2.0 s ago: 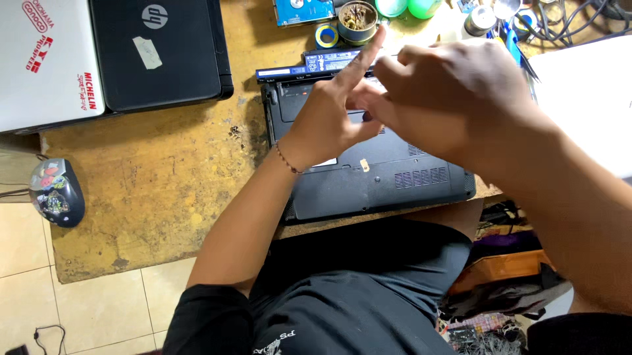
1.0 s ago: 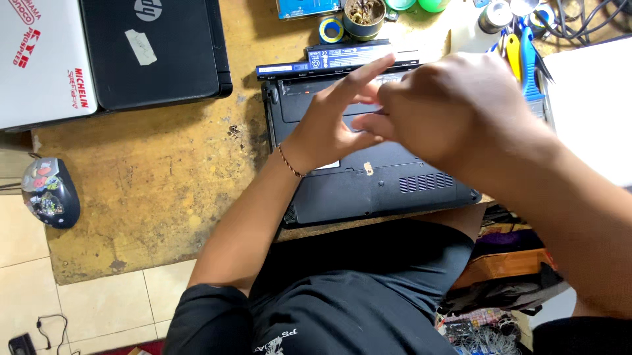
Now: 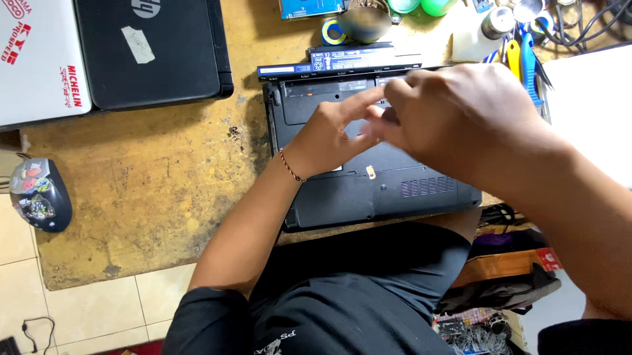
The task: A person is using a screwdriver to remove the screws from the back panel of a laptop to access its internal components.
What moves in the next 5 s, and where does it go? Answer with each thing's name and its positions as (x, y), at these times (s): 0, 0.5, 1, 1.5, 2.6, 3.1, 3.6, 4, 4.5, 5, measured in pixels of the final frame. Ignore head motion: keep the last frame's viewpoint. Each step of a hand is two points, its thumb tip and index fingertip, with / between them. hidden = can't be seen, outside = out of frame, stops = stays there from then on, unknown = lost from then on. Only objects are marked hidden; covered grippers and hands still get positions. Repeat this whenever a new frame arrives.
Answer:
red and black screwdriver: (389, 115) (385, 121) (378, 128) (401, 122) (423, 98) (417, 102) (413, 94) (384, 117) (374, 126) (373, 129)
tiny screw: hidden hidden hidden hidden hidden hidden hidden (303, 105) (315, 123) (315, 132)
left hand: (380, 132)/(390, 90) (381, 137)/(388, 121) (312, 102)/(332, 81) (312, 112)/(329, 85) (219, 147)/(219, 136) (227, 138)/(227, 136) (237, 127)/(253, 142) (304, 111)/(299, 107) (314, 130)/(307, 122) (314, 135)/(308, 127)
right hand: (369, 126)/(415, 112) (391, 144)/(401, 113) (383, 127)/(399, 123) (396, 129)/(411, 121) (443, 100)/(434, 108) (430, 101)/(428, 108) (428, 101)/(432, 96) (396, 118)/(407, 111) (383, 128)/(393, 120) (383, 129)/(394, 121)

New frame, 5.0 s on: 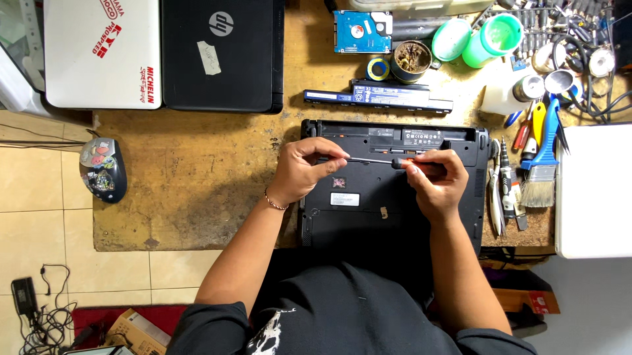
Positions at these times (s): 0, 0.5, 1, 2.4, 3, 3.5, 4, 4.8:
red and black screwdriver: (399, 164) (389, 146) (323, 117) (295, 106) (303, 100) (298, 108) (301, 99) (304, 103)
tiny screw: (349, 159) (333, 141) (290, 124) hidden hidden hidden hidden hidden
left hand: (348, 164)/(344, 157) (299, 133)/(300, 122) (289, 140)/(298, 131) (322, 123)/(298, 35) (312, 109)/(288, 30) (331, 122)/(302, 32) (320, 108)/(296, 38) (315, 118)/(317, 87)
right hand: (408, 166)/(419, 160) (396, 147)/(411, 140) (326, 116)/(328, 109) (290, 106)/(327, 104) (319, 103)/(338, 103) (290, 100)/(312, 92) (296, 104)/(301, 46) (297, 118)/(314, 82)

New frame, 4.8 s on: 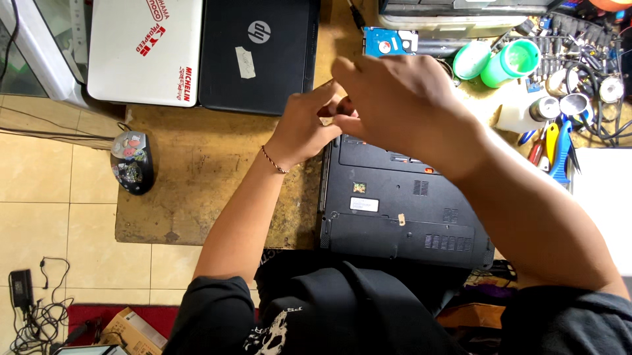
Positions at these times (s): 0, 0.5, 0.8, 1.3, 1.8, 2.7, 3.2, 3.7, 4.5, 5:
red and black screwdriver: (343, 107) (344, 105) (345, 106) (338, 118) (339, 108) (340, 106) (339, 114) (341, 118) (337, 119) (330, 114)
left hand: (347, 124)/(354, 94) (348, 115)/(337, 55) (351, 119)/(340, 57) (358, 129)/(342, 53) (349, 118)/(339, 61) (341, 119)/(327, 57) (325, 121)/(334, 74) (330, 143)/(325, 123) (345, 153)/(322, 125) (334, 115)/(325, 90)
right hand: (335, 122)/(354, 88) (349, 113)/(367, 98) (346, 118)/(346, 86) (326, 110)/(378, 120) (322, 114)/(362, 113) (336, 115)/(359, 104) (327, 109)/(359, 109) (350, 122)/(359, 117) (341, 117)/(359, 108) (326, 117)/(347, 96)

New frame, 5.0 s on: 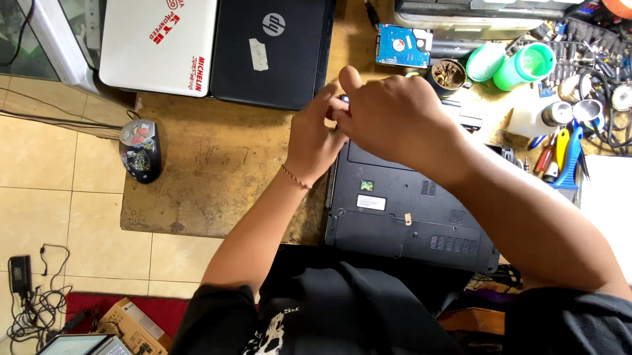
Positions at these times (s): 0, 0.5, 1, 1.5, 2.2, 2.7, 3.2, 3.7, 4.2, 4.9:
red and black screwdriver: (344, 110) (352, 103) (352, 105) (348, 115) (351, 113) (349, 112) (352, 126) (407, 159) (417, 185) (417, 194)
tiny screw: hidden hidden hidden hidden hidden hidden hidden hidden (359, 180) (371, 186)
left hand: (346, 112)/(339, 87) (362, 109)/(330, 41) (368, 113)/(332, 45) (368, 131)/(349, 50) (351, 125)/(352, 58) (353, 120)/(348, 68) (302, 147)/(306, 144) (303, 144)/(304, 142) (357, 180)/(347, 177) (367, 189)/(351, 184)
right hand: (339, 114)/(361, 93) (351, 117)/(361, 92) (382, 110)/(378, 111) (337, 117)/(374, 114) (356, 117)/(364, 109) (366, 113)/(364, 104) (354, 127)/(373, 120) (422, 166)/(426, 156) (428, 188)/(440, 184) (429, 198)/(442, 194)

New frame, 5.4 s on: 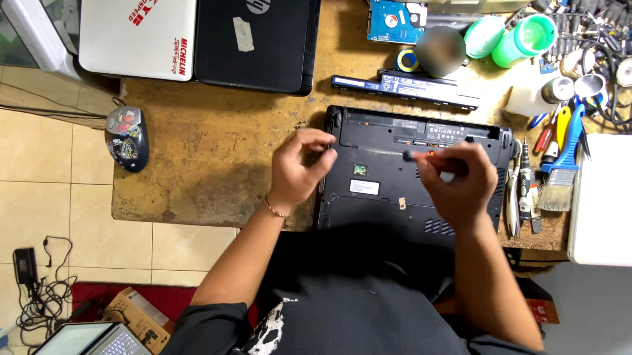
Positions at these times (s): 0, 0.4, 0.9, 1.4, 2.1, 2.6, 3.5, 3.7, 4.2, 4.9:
red and black screwdriver: (411, 156) (363, 113) (356, 108) (334, 100) (333, 91) (340, 91) (337, 93) (351, 106) (382, 136) (418, 170)
tiny screw: (354, 150) (333, 118) (332, 115) hidden hidden hidden hidden hidden hidden hidden
tiny screw: hidden hidden hidden hidden hidden hidden hidden hidden (299, 132) (360, 155)
left hand: (336, 152)/(329, 143) (314, 135)/(328, 116) (319, 135)/(330, 118) (349, 107)/(340, 46) (354, 109)/(351, 31) (354, 107)/(346, 40) (354, 116)/(348, 37) (310, 117)/(318, 81) (292, 141)/(302, 129) (357, 159)/(355, 155)
right hand: (417, 159)/(436, 156) (365, 109)/(372, 100) (357, 111)/(365, 100) (341, 109)/(348, 82) (331, 98)/(355, 100) (335, 95)/(356, 77) (361, 105)/(348, 89) (351, 111)/(353, 102) (354, 117)/(360, 110) (419, 175)/(428, 165)

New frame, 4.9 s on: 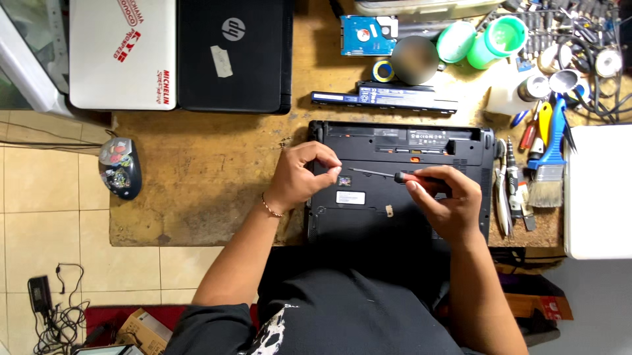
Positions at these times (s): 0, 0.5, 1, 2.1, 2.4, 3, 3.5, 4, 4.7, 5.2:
red and black screwdriver: (401, 177) (410, 180) (424, 146) (379, 134) (392, 125) (397, 127) (389, 127) (386, 127) (384, 134) (393, 127)
tiny screw: (342, 167) (357, 174) (369, 143) hidden hidden hidden hidden hidden hidden hidden
left hand: (340, 171)/(337, 167) (354, 179)/(354, 175) (361, 157)/(364, 143) (390, 142)/(391, 84) (396, 139)/(393, 81) (394, 135)/(400, 74) (394, 143)/(414, 71) (402, 143)/(400, 81) (398, 142)/(401, 89) (399, 140)/(396, 80)
right hand: (402, 182)/(410, 171) (411, 185)/(419, 178) (428, 148)/(440, 141) (391, 140)/(389, 107) (399, 129)/(409, 117) (399, 136)/(391, 115) (392, 121)/(414, 114) (375, 123)/(413, 125) (372, 123)/(415, 131) (389, 139)/(397, 115)

